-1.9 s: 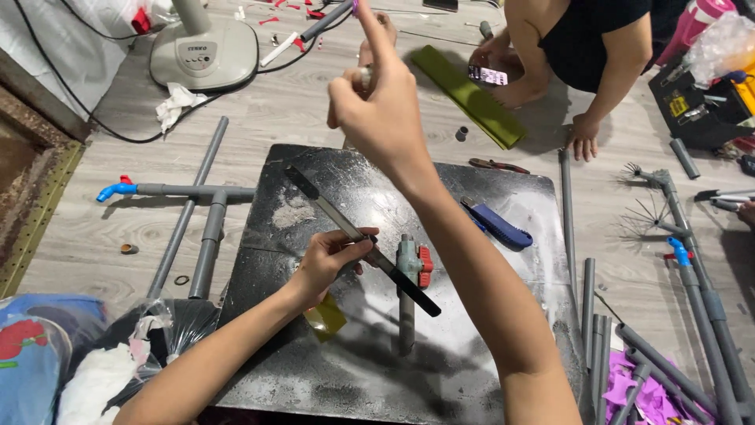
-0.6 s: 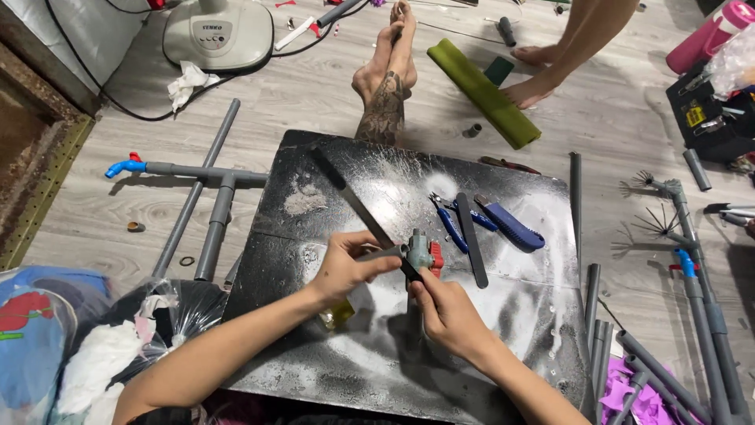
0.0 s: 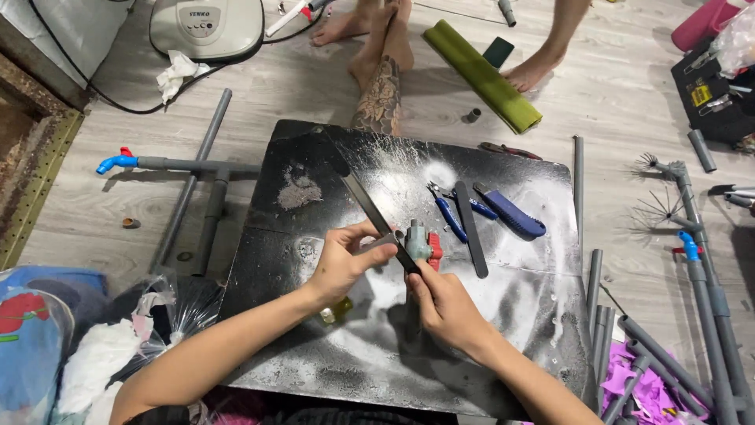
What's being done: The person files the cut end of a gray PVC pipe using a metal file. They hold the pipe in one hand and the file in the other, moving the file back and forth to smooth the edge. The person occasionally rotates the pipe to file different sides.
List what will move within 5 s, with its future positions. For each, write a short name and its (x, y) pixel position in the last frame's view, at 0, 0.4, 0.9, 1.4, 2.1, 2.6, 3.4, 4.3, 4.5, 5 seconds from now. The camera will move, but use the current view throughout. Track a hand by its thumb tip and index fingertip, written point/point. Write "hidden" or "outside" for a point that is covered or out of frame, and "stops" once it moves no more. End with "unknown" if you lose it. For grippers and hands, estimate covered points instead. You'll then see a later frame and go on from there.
long metal file with black ends: (374, 213) (369, 202) (377, 216) (368, 205) (376, 194) (364, 198) (374, 198) (372, 204) (371, 202) (354, 211)
short gray PVC pipe piece: (377, 244) (354, 234) hidden hidden (380, 245) (366, 237) (385, 252) (385, 253) (385, 252) (345, 217)
left hand: (392, 254)/(394, 239) (394, 231)/(387, 223) (381, 225)/(375, 221) (382, 227)/(380, 228) (400, 257)/(392, 224) (393, 238)/(385, 230) (402, 259)/(396, 249) (400, 260)/(394, 251) (401, 260)/(394, 250) (348, 211)/(349, 212)

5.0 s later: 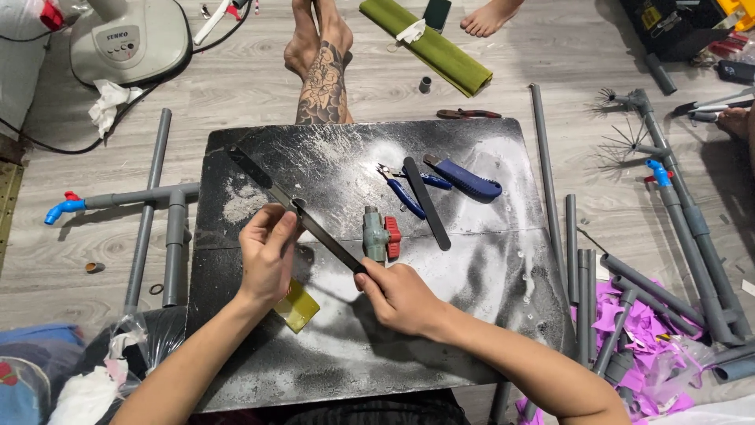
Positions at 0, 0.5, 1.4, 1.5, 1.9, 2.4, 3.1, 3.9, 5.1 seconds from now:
short gray PVC pipe piece: (289, 220) (292, 238) (329, 248) (320, 242) (325, 252) (305, 231) (341, 253) (330, 259) (303, 241)
left hand: (291, 212)/(293, 213) (277, 221)/(322, 219) (344, 249)/(341, 242) (337, 237)/(339, 231) (352, 247)/(351, 241) (317, 220)/(321, 227) (361, 251)/(356, 243) (342, 260)/(337, 257) (324, 232)/(326, 228)

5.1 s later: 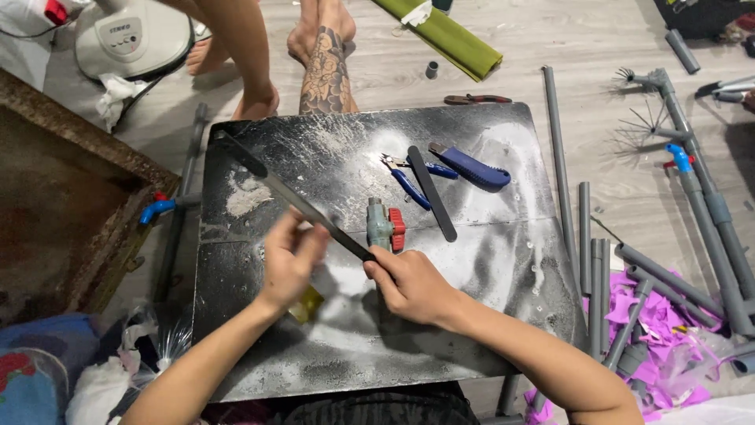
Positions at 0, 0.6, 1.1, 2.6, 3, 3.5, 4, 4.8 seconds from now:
long metal file with black ends: (296, 198) (300, 195) (303, 198) (305, 197) (312, 194) (347, 153) (330, 169) (313, 179)
short gray PVC pipe piece: (307, 234) (337, 245) (296, 209) (330, 239) (309, 228) (304, 217) (309, 205) (311, 216)
left hand: (327, 224)/(329, 220) (358, 247)/(351, 232) (294, 201)/(297, 203) (356, 240)/(349, 232) (343, 220)/(338, 219) (327, 216)/(315, 197) (319, 211)/(318, 187) (323, 216)/(325, 205)
right hand: (369, 260)/(375, 279) (368, 258)/(373, 277) (368, 256)/(374, 276) (366, 254)/(374, 278) (370, 253)/(374, 276) (387, 227)/(381, 249) (374, 238)/(374, 257) (368, 252)/(375, 260)

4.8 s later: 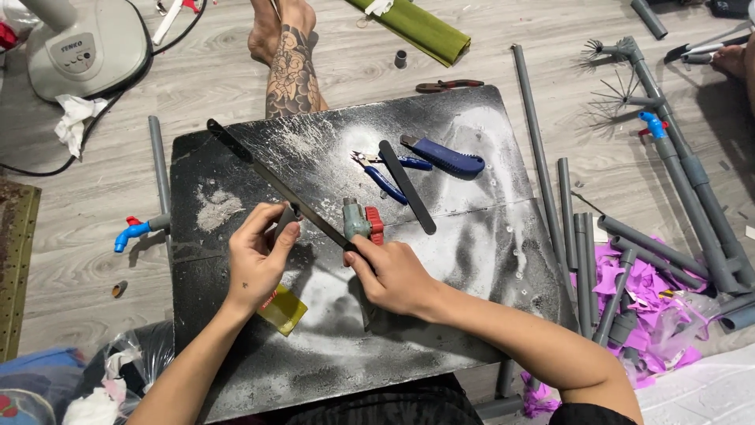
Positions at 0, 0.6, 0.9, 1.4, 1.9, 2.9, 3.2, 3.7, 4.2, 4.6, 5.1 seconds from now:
long metal file with black ends: (282, 187) (296, 184) (298, 184) (298, 184) (297, 185) (298, 188) (300, 193) (294, 189) (292, 235) (242, 213) (244, 207)
short gray PVC pipe piece: (284, 224) (279, 218) (279, 218) (276, 218) (282, 220) (277, 220) (278, 223) (280, 222) (265, 236) (264, 238) (258, 246)
left hand: (296, 222)/(298, 212) (290, 212)/(298, 194) (292, 213)/(295, 193) (292, 213)/(293, 193) (300, 220)/(297, 195) (297, 220)/(289, 199) (299, 224)/(293, 203) (298, 223)/(290, 198) (278, 245)/(279, 227) (265, 243)/(274, 210) (252, 247)/(252, 202)
right hand: (346, 256)/(354, 263) (349, 252)/(351, 268) (351, 251)/(350, 269) (354, 251)/(351, 265) (356, 254)/(354, 268) (359, 242)/(358, 260) (357, 241)/(359, 260) (357, 248)/(358, 261) (348, 266)/(351, 274) (341, 265)/(345, 275) (336, 273)/(337, 284)

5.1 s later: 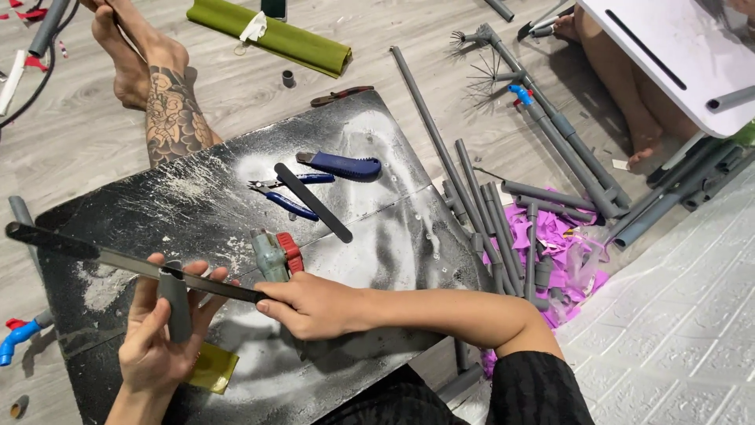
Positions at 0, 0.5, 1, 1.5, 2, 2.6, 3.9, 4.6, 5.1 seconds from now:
long metal file with black ends: (142, 267) (142, 277) (172, 273) (168, 279) (160, 278) (153, 277) (161, 278) (181, 259) (215, 207)
short gray PVC pipe piece: (175, 302) (176, 306) (198, 290) (189, 297) (186, 300) (189, 297) (188, 291) (189, 285) (168, 267)
left hand: (169, 304)/(157, 258) (168, 312)/(163, 261) (182, 276)/(193, 266) (174, 270)/(186, 277) (170, 279)/(183, 284) (185, 284)/(183, 274) (197, 279)/(199, 276) (220, 289)/(204, 273) (175, 267)/(187, 249)
right hand: (263, 306)/(267, 317) (268, 308)/(275, 319) (269, 299)/(279, 318) (264, 305)/(272, 318) (271, 306)/(281, 316) (269, 300)/(282, 312) (264, 304)/(275, 315) (269, 296)/(279, 313) (282, 272)/(283, 284)

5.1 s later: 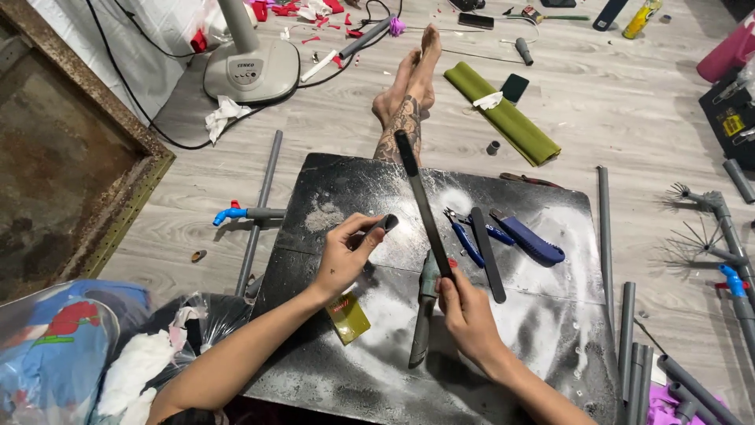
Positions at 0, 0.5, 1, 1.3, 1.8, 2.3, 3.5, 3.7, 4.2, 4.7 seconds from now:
long metal file with black ends: (425, 207) (415, 210) (410, 214) (407, 216) (406, 215) (409, 220) (435, 199) (403, 218) (437, 195) (449, 224)
left hand: (385, 232)/(389, 225) (389, 235)/(396, 229) (392, 240)/(398, 225) (392, 240)/(397, 224) (394, 241)/(400, 224) (393, 240)/(400, 225) (393, 242)/(400, 227) stops
right hand: (441, 283)/(435, 293) (439, 285)/(433, 289) (440, 287)/(432, 296) (436, 287)/(430, 297) (436, 289)/(429, 298) (430, 291)/(424, 299) (444, 285)/(437, 291) (434, 288)/(427, 293) (447, 283)/(440, 291) (443, 288)/(433, 273)

